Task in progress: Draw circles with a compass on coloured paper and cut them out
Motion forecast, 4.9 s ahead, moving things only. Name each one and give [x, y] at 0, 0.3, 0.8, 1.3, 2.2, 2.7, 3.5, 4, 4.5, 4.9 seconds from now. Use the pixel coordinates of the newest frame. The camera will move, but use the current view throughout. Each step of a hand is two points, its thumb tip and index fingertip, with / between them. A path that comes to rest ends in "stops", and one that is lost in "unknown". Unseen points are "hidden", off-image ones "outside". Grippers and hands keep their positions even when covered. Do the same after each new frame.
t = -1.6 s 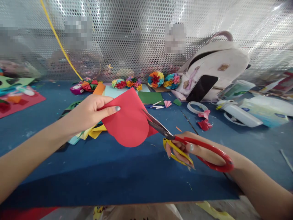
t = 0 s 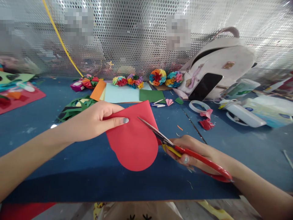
red paper with circle: [134, 136] [134, 136] [134, 136] [132, 137] [132, 136] [132, 135] [133, 135] [131, 140] [131, 142] [131, 144]
left hand: [131, 123]/[131, 129] [130, 124]/[130, 129] [129, 123]/[132, 128] [130, 124]/[131, 127] [131, 119]/[130, 122] unknown
right hand: [182, 162]/[181, 162] [181, 162]/[181, 162] [179, 162]/[182, 163] [179, 162]/[184, 163] [195, 164]/[169, 165] [193, 164]/[176, 164] [185, 166]/[178, 161] [201, 174]/[181, 165] [186, 172]/[181, 166] [180, 169]/[180, 167]

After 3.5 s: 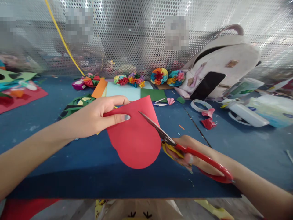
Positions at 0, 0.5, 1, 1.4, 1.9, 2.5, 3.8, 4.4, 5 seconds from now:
red paper with circle: [136, 133] [134, 138] [134, 140] [133, 142] [133, 143] [133, 142] [133, 142] [134, 140] [132, 143]
left hand: [134, 118]/[131, 119] [132, 123]/[128, 124] [131, 122]/[129, 120] [131, 124]/[129, 121] [132, 124]/[129, 121] [132, 124]/[130, 119] [132, 124]/[131, 120] [134, 124]/[131, 119] [132, 123]/[130, 122]
right hand: [188, 164]/[180, 159] [204, 172]/[183, 164] [189, 170]/[183, 164] [182, 167]/[182, 165] [182, 168]/[184, 167] [200, 176]/[184, 166] [184, 169]/[181, 166] [185, 169]/[182, 165] [185, 169]/[184, 167]

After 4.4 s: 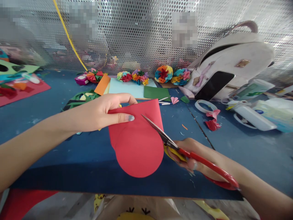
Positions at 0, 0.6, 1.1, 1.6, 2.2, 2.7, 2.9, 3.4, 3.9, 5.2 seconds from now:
red paper with circle: [137, 137] [136, 140] [135, 141] [135, 143] [137, 128] [139, 136] [139, 137] [131, 97] [168, 144] [184, 118]
red and yellow scissors: [185, 153] [185, 155] [185, 155] [186, 155] [190, 147] [190, 151] [190, 152] [200, 125] [216, 115] [233, 112]
left hand: [139, 121]/[135, 116] [136, 120]/[134, 118] [137, 121]/[133, 120] [135, 122]/[133, 119] [137, 112]/[135, 108] [138, 118]/[136, 112] [137, 119]/[135, 112] [127, 90]/[122, 85] [170, 126]/[168, 122] [208, 144]/[198, 142]
right hand: [190, 170]/[185, 164] [190, 170]/[187, 167] [189, 170]/[191, 167] [185, 169]/[190, 164] [213, 163]/[183, 163] [208, 171]/[179, 166] [204, 167]/[178, 165] [209, 130]/[189, 139] [187, 130]/[179, 124] [194, 118]/[190, 113]

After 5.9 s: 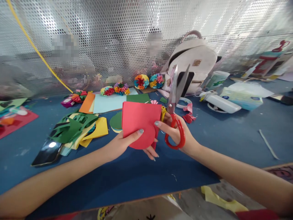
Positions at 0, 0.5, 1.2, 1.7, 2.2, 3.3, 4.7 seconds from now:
red paper with circle: [140, 125] [114, 100] [124, 108] [129, 112] [129, 113] [124, 113] [129, 123]
red and yellow scissors: [174, 111] [163, 127] [162, 129] [161, 130] [161, 131] [161, 132] [161, 135]
left hand: [146, 129]/[156, 140] [124, 105]/[134, 110] [132, 115]/[142, 127] [136, 121]/[147, 138] [136, 121]/[149, 141] [130, 123]/[131, 151] [136, 132]/[134, 146]
right hand: [155, 121]/[155, 117] [159, 130]/[150, 138] [159, 131]/[153, 145] [158, 134]/[152, 141] [157, 134]/[159, 142] [156, 136]/[159, 141] [158, 142]/[158, 147]

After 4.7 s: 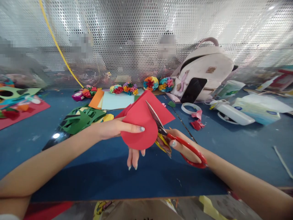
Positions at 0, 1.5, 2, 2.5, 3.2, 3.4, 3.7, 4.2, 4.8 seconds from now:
red paper with circle: [142, 120] [137, 124] [134, 125] [140, 112] [140, 110] [140, 114] [141, 119] stops
red and yellow scissors: [172, 137] [170, 138] [170, 138] [172, 130] [169, 131] [171, 131] stops
left hand: [150, 130]/[145, 144] [142, 132]/[139, 140] [138, 133]/[134, 139] [143, 119]/[147, 140] [145, 115]/[149, 140] [146, 119]/[148, 146] [150, 125]/[146, 149] [151, 125]/[144, 148] [148, 125]/[140, 141]
right hand: [170, 142]/[167, 148] [167, 143]/[168, 147] [167, 145]/[172, 148] [168, 133]/[171, 142] [171, 139]/[166, 144] [174, 141]/[160, 143] [176, 138]/[162, 145] [174, 137]/[170, 146] [173, 138]/[169, 144]

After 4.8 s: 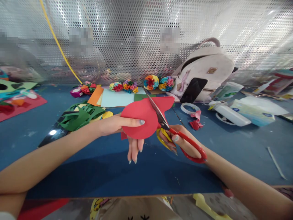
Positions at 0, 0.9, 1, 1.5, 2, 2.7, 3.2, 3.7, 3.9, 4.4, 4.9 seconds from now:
red paper with circle: [142, 118] [138, 119] [138, 119] [136, 120] [138, 111] [139, 119] [140, 119] [140, 119] [141, 120] [139, 119] [137, 119]
left hand: [150, 123]/[141, 139] [146, 124]/[132, 142] [146, 124]/[132, 143] [142, 125]/[131, 142] [143, 111]/[145, 133] [151, 119]/[142, 141] [148, 118]/[146, 135] [148, 119]/[145, 137] [148, 118]/[143, 141] [148, 118]/[141, 143] [146, 119]/[140, 133]
right hand: [174, 137]/[169, 143] [171, 137]/[169, 142] [171, 137]/[169, 142] [171, 138]/[170, 143] [170, 130]/[171, 142] [172, 137]/[159, 141] [174, 136]/[162, 141] [173, 135]/[168, 143] [172, 136]/[170, 143] [170, 136]/[170, 143] [174, 136]/[170, 143]

